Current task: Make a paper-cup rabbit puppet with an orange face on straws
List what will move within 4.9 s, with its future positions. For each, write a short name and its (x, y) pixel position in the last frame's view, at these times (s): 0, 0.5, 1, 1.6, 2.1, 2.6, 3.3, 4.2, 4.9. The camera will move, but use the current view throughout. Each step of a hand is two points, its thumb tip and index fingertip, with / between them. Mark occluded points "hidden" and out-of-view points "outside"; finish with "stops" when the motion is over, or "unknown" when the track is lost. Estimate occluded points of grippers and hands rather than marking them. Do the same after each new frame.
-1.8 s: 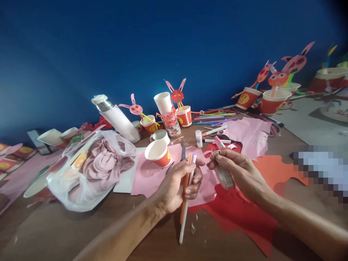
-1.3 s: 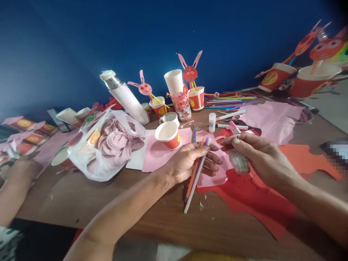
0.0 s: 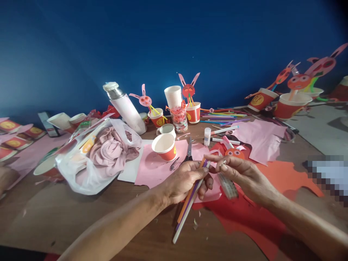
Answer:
bundle of orange, purple and white straws: (191, 198) (193, 199) (193, 202) (190, 199) (191, 193) (190, 194) (190, 193) (196, 185) (200, 181)
roll of clear tape: (228, 186) (229, 188) (229, 187) (235, 179) (236, 186) (236, 188) (234, 193) stops
left hand: (209, 168)/(213, 174) (213, 170)/(212, 174) (215, 170)/(209, 176) (214, 169)/(207, 176) (215, 168)/(209, 175) (215, 169)/(214, 179) (211, 181)/(219, 186) (211, 179)/(216, 185) (212, 171)/(214, 185)
right hand: (219, 166)/(217, 174) (219, 168)/(219, 176) (220, 166)/(216, 173) (226, 157)/(223, 169) (218, 164)/(217, 177) (219, 166)/(215, 162) (214, 171)/(214, 163) (213, 168)/(215, 163) (212, 170)/(213, 166)

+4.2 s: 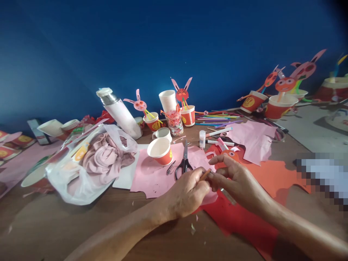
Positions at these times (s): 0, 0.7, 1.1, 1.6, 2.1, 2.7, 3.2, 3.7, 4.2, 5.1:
bundle of orange, purple and white straws: (192, 189) (195, 184) (196, 183) (186, 192) (185, 197) (184, 212) (184, 212) (182, 212) (182, 218) (189, 180)
roll of clear tape: (228, 196) (227, 195) (227, 196) (224, 190) (223, 192) hidden hidden hidden hidden (220, 188)
left hand: (206, 182)/(211, 188) (206, 174)/(209, 188) (206, 174)/(208, 184) (204, 171)/(206, 184) (201, 179)/(210, 194) (205, 197)/(208, 222) (207, 199)/(206, 223) (205, 199)/(204, 224) (204, 201)/(203, 228) (208, 175)/(205, 185)
right hand: (207, 171)/(209, 166) (207, 173)/(208, 168) (208, 172)/(207, 168) (209, 175)/(210, 181) (208, 177)/(209, 178) (217, 202)/(201, 181) (219, 201)/(208, 193) (217, 203)/(204, 194) (217, 200)/(208, 200) (215, 176)/(209, 172)

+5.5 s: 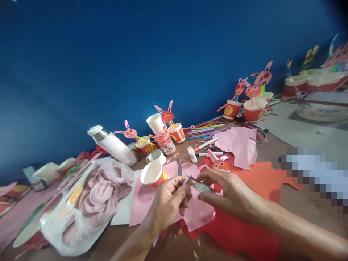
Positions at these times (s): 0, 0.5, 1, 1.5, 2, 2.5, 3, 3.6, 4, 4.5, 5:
bundle of orange, purple and white straws: (173, 210) (176, 212) (179, 214) (178, 211) (177, 213) (177, 221) (176, 221) (180, 202) (177, 201) (179, 204) (177, 215)
left hand: (191, 182)/(192, 192) (190, 179)/(191, 188) (190, 178)/(190, 186) (190, 181)/(190, 186) (191, 183)/(194, 193) (194, 188)/(193, 196) (195, 196)/(199, 202) (197, 195)/(199, 193) (190, 183)/(192, 187) (191, 183)/(193, 185) (192, 186)/(193, 189)
right hand: (203, 190)/(197, 184) (202, 191)/(197, 186) (201, 188)/(200, 186) (201, 185)/(194, 178) (199, 187)/(198, 189) (199, 189)/(199, 193) (202, 194)/(191, 190) (200, 189)/(198, 192) (201, 191)/(196, 179) (202, 187)/(199, 183) (201, 185)/(201, 188)

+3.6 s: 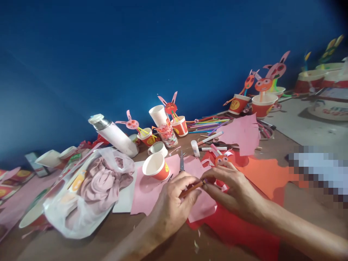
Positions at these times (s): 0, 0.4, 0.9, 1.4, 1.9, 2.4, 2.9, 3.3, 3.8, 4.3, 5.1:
bundle of orange, purple and white straws: (184, 194) (180, 193) (183, 196) (180, 207) (178, 213) (184, 197) (180, 193) (183, 205) (183, 209) stops
roll of clear tape: (212, 182) (203, 183) (208, 181) (212, 182) (213, 185) (211, 180) (205, 181) (210, 178) (209, 178) (206, 180) (205, 179)
left hand: (201, 189)/(204, 186) (194, 177)/(195, 180) (196, 176)/(196, 178) (197, 179)/(197, 182) (198, 183)/(198, 180) (205, 186)/(203, 184) (197, 177)/(198, 180) (199, 179)/(199, 185) (199, 182)/(198, 188) (196, 178)/(197, 184) (201, 183)/(203, 194)
right hand: (205, 183)/(202, 186) (205, 184)/(200, 173) (207, 181)/(203, 176) (206, 179)/(205, 182) (204, 185)/(197, 177) (205, 180)/(204, 180) (202, 180)/(201, 180) (203, 179)/(201, 175) (202, 180)/(198, 177) (204, 178)/(196, 172) (204, 182)/(199, 182)

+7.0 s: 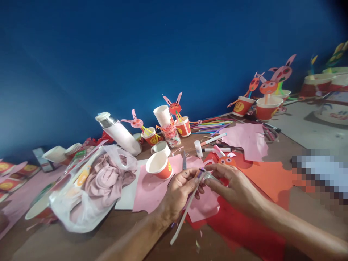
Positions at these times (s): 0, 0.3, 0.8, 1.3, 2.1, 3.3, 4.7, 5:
bundle of orange, purple and white straws: (188, 205) (188, 205) (181, 206) (181, 211) (189, 196) (191, 183) (191, 181) (189, 184)
roll of clear tape: (211, 178) (212, 180) (210, 185) (208, 185) (210, 186) (207, 180) stops
left hand: (202, 177)/(203, 174) (204, 179)/(204, 177) (200, 174)/(200, 181) (201, 178)/(203, 180) (200, 179)/(199, 183) (194, 179)/(200, 170) (199, 174)/(204, 173) (201, 173)/(204, 174)
right hand: (207, 177)/(203, 171) (207, 178)/(203, 171) (205, 184)/(200, 178) (206, 180)/(200, 177) (207, 184)/(204, 190) (206, 181)/(198, 174) (205, 177)/(197, 177) (206, 177)/(201, 175)

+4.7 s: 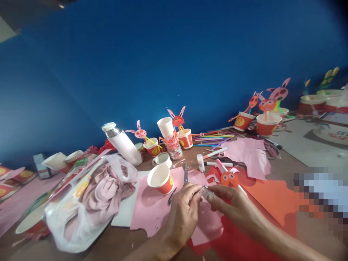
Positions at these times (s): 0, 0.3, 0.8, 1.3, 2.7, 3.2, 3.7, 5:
bundle of orange, purple and white straws: (194, 197) (192, 201) (190, 228) (187, 227) (196, 214) (195, 204) (186, 229) (190, 242)
roll of clear tape: (209, 195) (211, 195) (217, 195) (212, 198) (218, 199) (213, 201) (213, 200) (217, 204)
left hand: (202, 191)/(207, 189) (204, 189)/(207, 191) (208, 193)/(211, 198) (205, 192)/(205, 199) (212, 208)/(211, 196) (202, 197)/(208, 195) (203, 195)/(208, 201) (207, 194)/(207, 202)
right hand: (208, 194)/(200, 193) (210, 194)/(204, 191) (212, 193)/(208, 190) (209, 196)/(204, 193) (213, 196)/(211, 201) (210, 202)/(204, 195) (210, 200)/(205, 194) (210, 201)/(206, 199)

